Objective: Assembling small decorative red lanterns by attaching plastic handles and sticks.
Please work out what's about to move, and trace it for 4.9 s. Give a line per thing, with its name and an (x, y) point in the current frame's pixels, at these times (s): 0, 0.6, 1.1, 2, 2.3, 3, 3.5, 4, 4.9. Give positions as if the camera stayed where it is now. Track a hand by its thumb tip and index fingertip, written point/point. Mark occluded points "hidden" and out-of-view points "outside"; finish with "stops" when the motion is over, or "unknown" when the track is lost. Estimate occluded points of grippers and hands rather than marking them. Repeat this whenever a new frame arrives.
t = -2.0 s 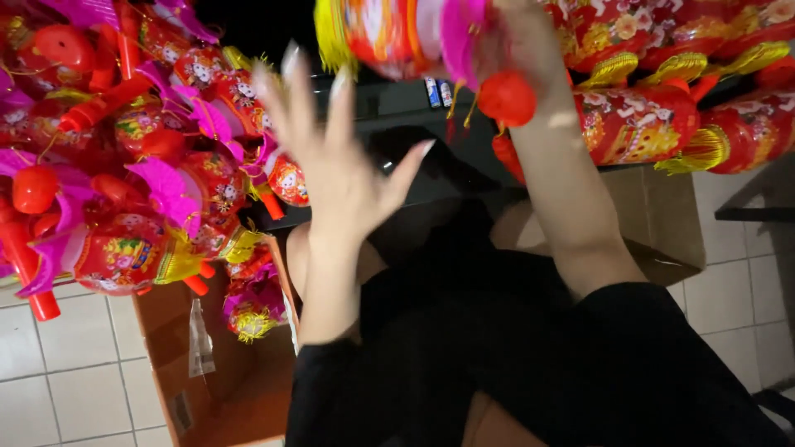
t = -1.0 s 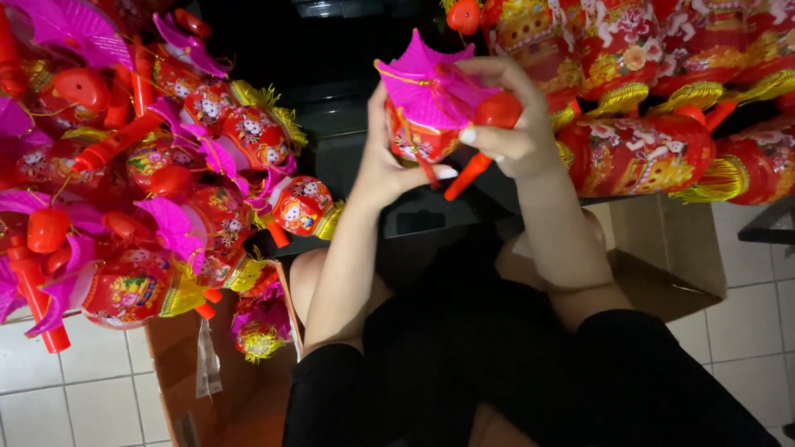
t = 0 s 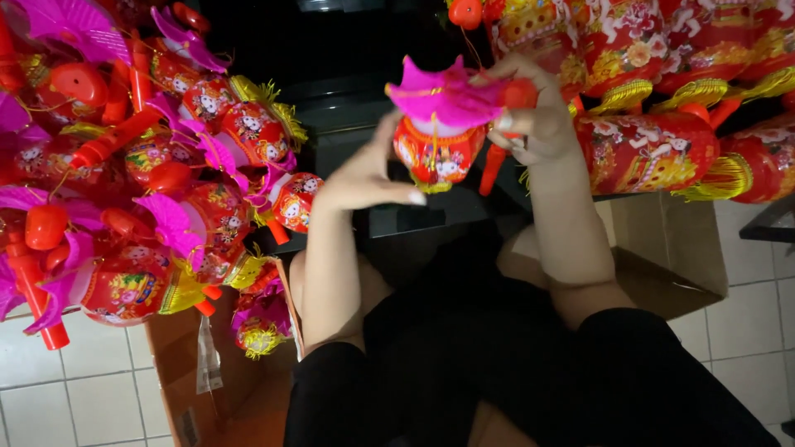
small red lantern with pink roof: (439, 130) (365, 110) (379, 111) (421, 149) (405, 134) (404, 123) (416, 133) (420, 125) (387, 134)
red plastic handle stick: (493, 164) (490, 162) (498, 112) (479, 132) (487, 129) (481, 129) (465, 143) (473, 133) (458, 120)
left hand: (430, 205)/(435, 131) (383, 150)/(364, 93) (368, 132)/(370, 90) (429, 168)/(418, 116) (429, 156)/(399, 105) (433, 149)/(356, 88) (408, 138)/(372, 91) (406, 137)/(401, 109) (382, 137)/(377, 110)
right hand: (496, 115)/(489, 86) (454, 124)/(453, 86) (490, 83)/(487, 43) (449, 131)/(443, 107) (456, 119)/(453, 108) (449, 120)/(449, 117) (433, 158)/(428, 101) (447, 143)/(438, 97) (459, 108)/(442, 100)

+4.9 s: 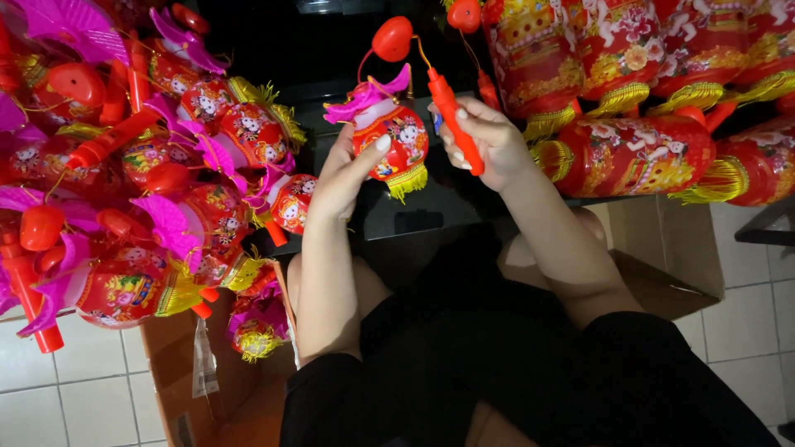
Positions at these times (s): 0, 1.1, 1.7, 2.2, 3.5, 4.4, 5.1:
small red lantern with pink roof: (385, 137) (386, 136) (404, 140) (408, 129) (412, 159) (421, 174) (413, 174)
red plastic handle stick: (456, 123) (455, 130) (453, 137) (458, 127) (479, 125) (468, 155) (464, 154)
left hand: (380, 140)/(375, 113) (380, 138)/(373, 110) (391, 153)/(397, 122) (372, 121)/(414, 126) (415, 183)/(401, 134) (412, 192)/(430, 183) (402, 189)/(417, 184)
right hand: (458, 111)/(440, 103) (455, 120)/(446, 118) (463, 120)/(444, 117) (461, 95)/(437, 111) (469, 155)/(458, 125) (476, 175)/(462, 167) (472, 182)/(458, 168)

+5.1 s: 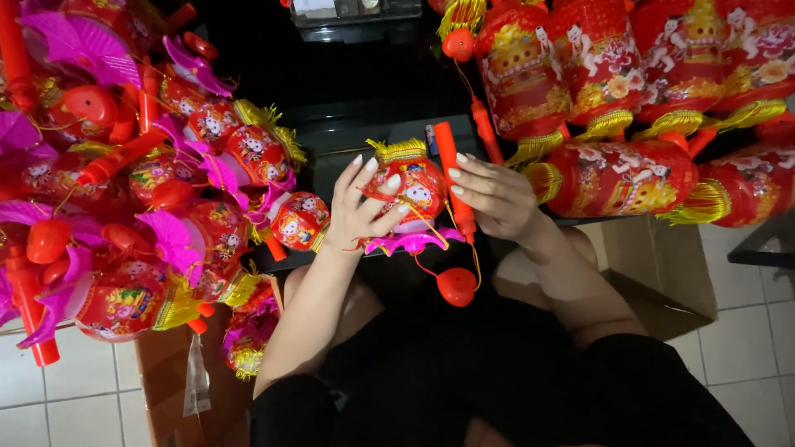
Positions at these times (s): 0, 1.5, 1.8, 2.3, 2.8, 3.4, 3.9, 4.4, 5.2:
small red lantern with pink roof: (407, 196) (407, 193) (409, 194) (406, 190) (402, 159) (389, 176) (368, 180) (344, 189) (344, 189)
red plastic handle stick: (455, 179) (450, 181) (455, 180) (453, 180) (451, 178) (456, 171) (465, 163) (434, 167) (442, 166)
left hand: (397, 211)/(411, 206) (397, 227)/(388, 188) (393, 214)/(395, 191) (400, 222)/(393, 175) (401, 171)/(401, 157) (416, 186)/(368, 189) (462, 176)/(426, 167) (417, 153)/(428, 140) (399, 147)/(415, 137)
right hand: (462, 205)/(449, 192) (469, 219)/(446, 199) (472, 227)/(451, 198) (463, 216)/(448, 193) (456, 164)/(443, 160) (454, 155)/(443, 162) (467, 157)/(452, 153) (453, 177)/(450, 194) (454, 175)/(469, 177)

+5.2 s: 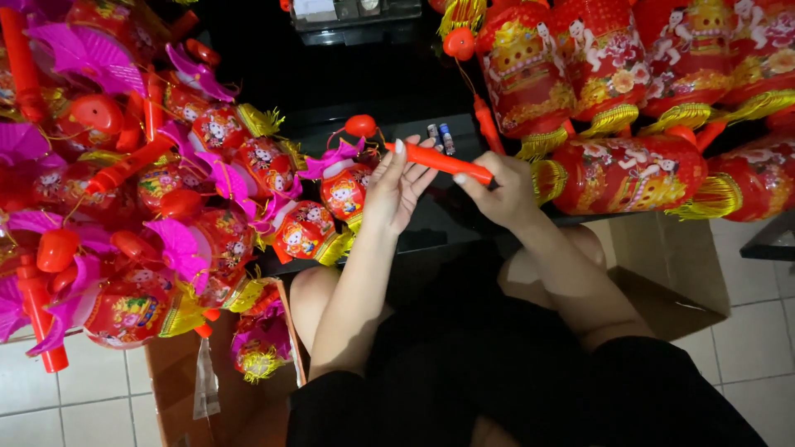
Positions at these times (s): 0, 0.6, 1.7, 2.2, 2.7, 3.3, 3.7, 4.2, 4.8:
red plastic handle stick: (445, 164) (445, 165) (442, 162) (456, 162) (411, 161) (424, 170) (424, 170) (443, 183) (439, 177)
blue and white battery: (434, 134) (434, 134) (434, 134) (434, 134) (434, 134) (430, 132) (440, 132) (464, 133) (465, 134)
left hand: (401, 146)/(417, 136) (404, 148)/(421, 139) (398, 146)/(414, 135) (392, 144)/(407, 141) (411, 152)/(395, 156) (430, 156)/(414, 159) (430, 156)/(415, 161) (459, 175)/(439, 175) (447, 176)/(429, 177)
right hand: (456, 173)/(472, 175) (463, 176)/(477, 175) (457, 173)/(462, 162) (452, 177)/(459, 164) (437, 167)/(447, 142) (428, 152)/(425, 125) (447, 148)/(436, 111) (469, 127)/(474, 109) (470, 126)/(477, 107)

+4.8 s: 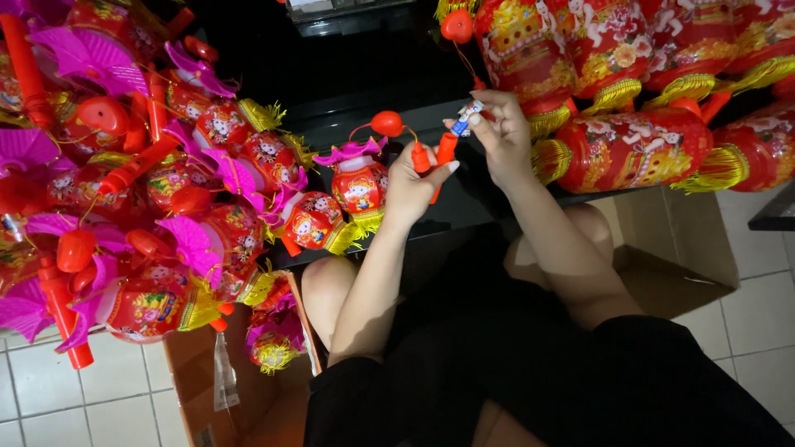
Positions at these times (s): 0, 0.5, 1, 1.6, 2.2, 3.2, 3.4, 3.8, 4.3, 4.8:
blue and white battery: hidden hidden hidden (458, 133) (461, 128) (468, 112) (478, 107) (479, 106) (464, 124) (471, 129)
right hand: (471, 111)/(477, 91) (465, 121)/(469, 103) (456, 127)/(445, 119) (452, 135)/(457, 122) (456, 141)/(455, 108) (464, 117)/(474, 92) (477, 108)/(483, 84) (475, 111)/(482, 87) (467, 126)/(466, 116) (468, 138)/(466, 124)

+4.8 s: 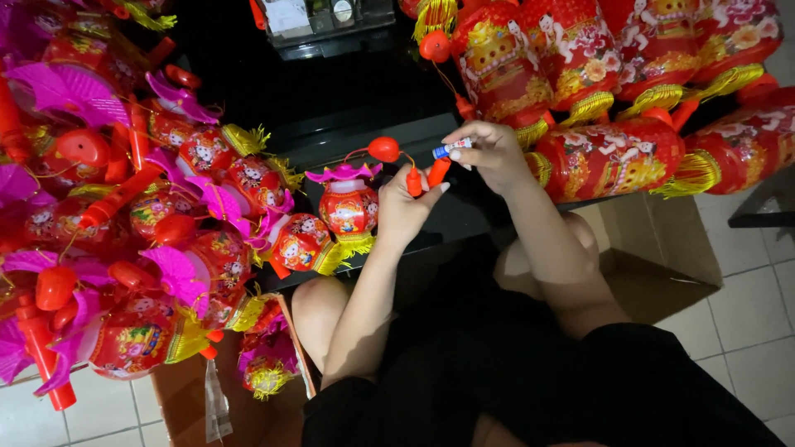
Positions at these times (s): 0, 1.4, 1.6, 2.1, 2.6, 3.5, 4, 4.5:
red plastic handle stick: (437, 174) (434, 171) (433, 169) (411, 168) (415, 163) (421, 161) stops
blue and white battery: (452, 148) (448, 147) (435, 143) (401, 132) (391, 145) hidden hidden hidden
left hand: (445, 187)/(425, 192) (443, 185)/(422, 192) (439, 184)/(419, 193) (417, 159)/(401, 170) (377, 137)/(388, 129) (397, 143)/(391, 131) (399, 144)/(393, 130) (401, 146)/(399, 136)
right hand: (451, 155)/(449, 140) (454, 137)/(460, 130) (439, 150)/(443, 146) (416, 183)/(409, 152) (423, 176)/(417, 155) (426, 172)/(422, 155) (429, 174)/(426, 153) (432, 173)/(428, 160)

